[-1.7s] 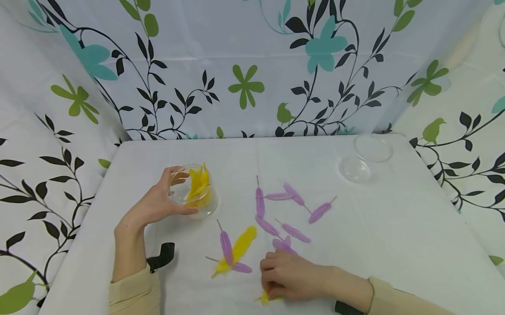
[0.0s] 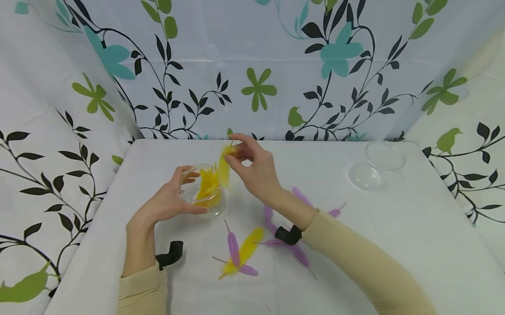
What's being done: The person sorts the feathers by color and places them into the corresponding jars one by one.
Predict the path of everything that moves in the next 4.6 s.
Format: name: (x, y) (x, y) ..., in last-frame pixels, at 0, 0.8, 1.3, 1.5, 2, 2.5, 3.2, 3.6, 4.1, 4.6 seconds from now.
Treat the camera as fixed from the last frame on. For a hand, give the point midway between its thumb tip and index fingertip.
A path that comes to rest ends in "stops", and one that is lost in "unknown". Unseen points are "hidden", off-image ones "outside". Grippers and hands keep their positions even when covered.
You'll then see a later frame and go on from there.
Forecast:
yellow feather: (224, 166) (207, 186) hidden hidden hidden hidden hidden hidden hidden hidden
yellow feather: (245, 251) (245, 251) (245, 251) (245, 251) (245, 251) (243, 252) (245, 223) (249, 202) (246, 176) (225, 160)
purple feather: (234, 249) (234, 249) (234, 249) (234, 249) (234, 249) (234, 249) (236, 219) (237, 206) (254, 209) (254, 209)
right hand: (224, 151) (202, 180) (221, 175) (233, 182) (248, 223) (249, 237) (253, 205) (258, 184) (254, 161) (234, 142)

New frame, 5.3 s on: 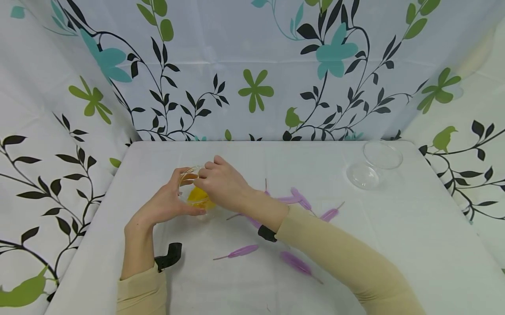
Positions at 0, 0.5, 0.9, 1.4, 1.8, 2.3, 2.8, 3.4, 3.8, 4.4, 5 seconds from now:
clear glass jar with yellow feathers: (202, 195) (202, 195) (202, 195) (202, 195) (202, 195) (208, 183) (208, 177) stops
clear glass jar: (373, 165) (373, 165) (373, 165) (373, 165) (377, 164) (373, 166) (371, 171) (365, 179) (362, 181) stops
left hand: (196, 189) (196, 189) (196, 188) (198, 187) (199, 184) (199, 178) (198, 169) (196, 167) (196, 164) (285, 190) (310, 221)
right hand: (196, 186) (197, 190) (238, 159) (338, 142) (380, 153) (378, 157) (373, 162) (366, 172) (363, 175) (359, 178) (358, 178)

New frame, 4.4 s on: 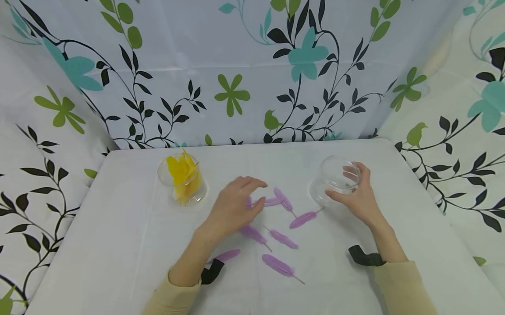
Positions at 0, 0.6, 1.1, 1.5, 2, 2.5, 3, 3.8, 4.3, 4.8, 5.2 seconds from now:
purple feather: (304, 219) (307, 217) (305, 212) (307, 170) (333, 167) (340, 181) (333, 183) (324, 185) stops
purple feather: (271, 202) (271, 202) (271, 202) (271, 202) (271, 202) (271, 202) (271, 202) (271, 202) (270, 203) (279, 177) (320, 163)
left hand: (261, 193) (290, 222) (286, 217) (285, 180) (315, 167) (333, 175) (328, 173) (258, 201) (257, 204) (264, 183) (303, 164)

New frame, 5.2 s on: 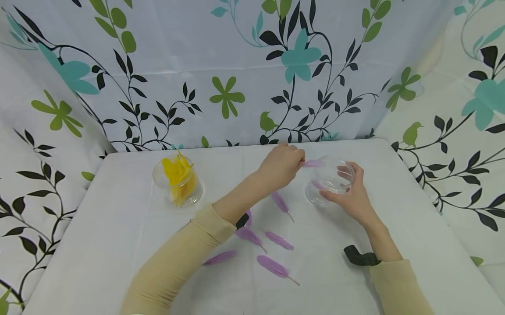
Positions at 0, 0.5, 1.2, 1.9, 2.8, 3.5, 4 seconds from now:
purple feather: (312, 164) (333, 180) hidden hidden hidden hidden hidden
purple feather: (249, 216) (249, 216) (249, 216) (249, 216) (247, 199) (310, 158) (333, 175)
left hand: (297, 164) (322, 170) (325, 173) (248, 192) (243, 197) (301, 153) (328, 169)

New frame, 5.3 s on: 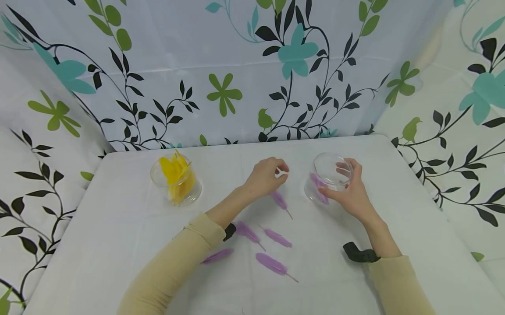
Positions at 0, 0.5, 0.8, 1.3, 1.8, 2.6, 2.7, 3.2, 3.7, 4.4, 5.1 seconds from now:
purple feather: (280, 200) (279, 200) (283, 201) (284, 195) (297, 150) (332, 180) (331, 182) hidden hidden hidden hidden
purple feather: (225, 212) (225, 212) (225, 212) (225, 212) (225, 212) (225, 212) (225, 212) hidden hidden (234, 197) (281, 152)
left hand: (283, 174) (272, 191) (272, 193) (271, 192) (285, 151) (324, 172) (324, 174) (306, 167) (232, 202) (234, 198) (275, 149)

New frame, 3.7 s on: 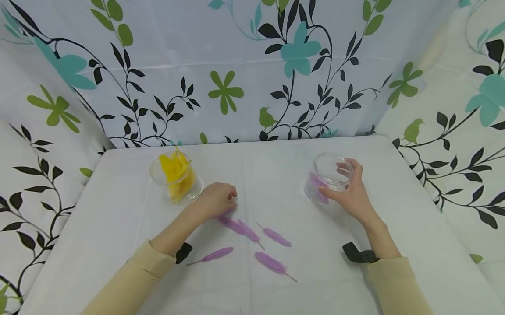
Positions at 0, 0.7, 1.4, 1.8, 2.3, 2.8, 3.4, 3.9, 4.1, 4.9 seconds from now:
purple feather: hidden (234, 196) (282, 150) (330, 158) (328, 178) hidden hidden hidden hidden hidden
purple feather: (231, 224) (231, 224) (231, 224) (231, 224) (231, 224) (231, 224) (231, 224) (242, 215) (242, 210) (322, 157)
left hand: (232, 201) (234, 197) (277, 148) (323, 151) (327, 172) (309, 167) (234, 202) (231, 206) (230, 201) (302, 151)

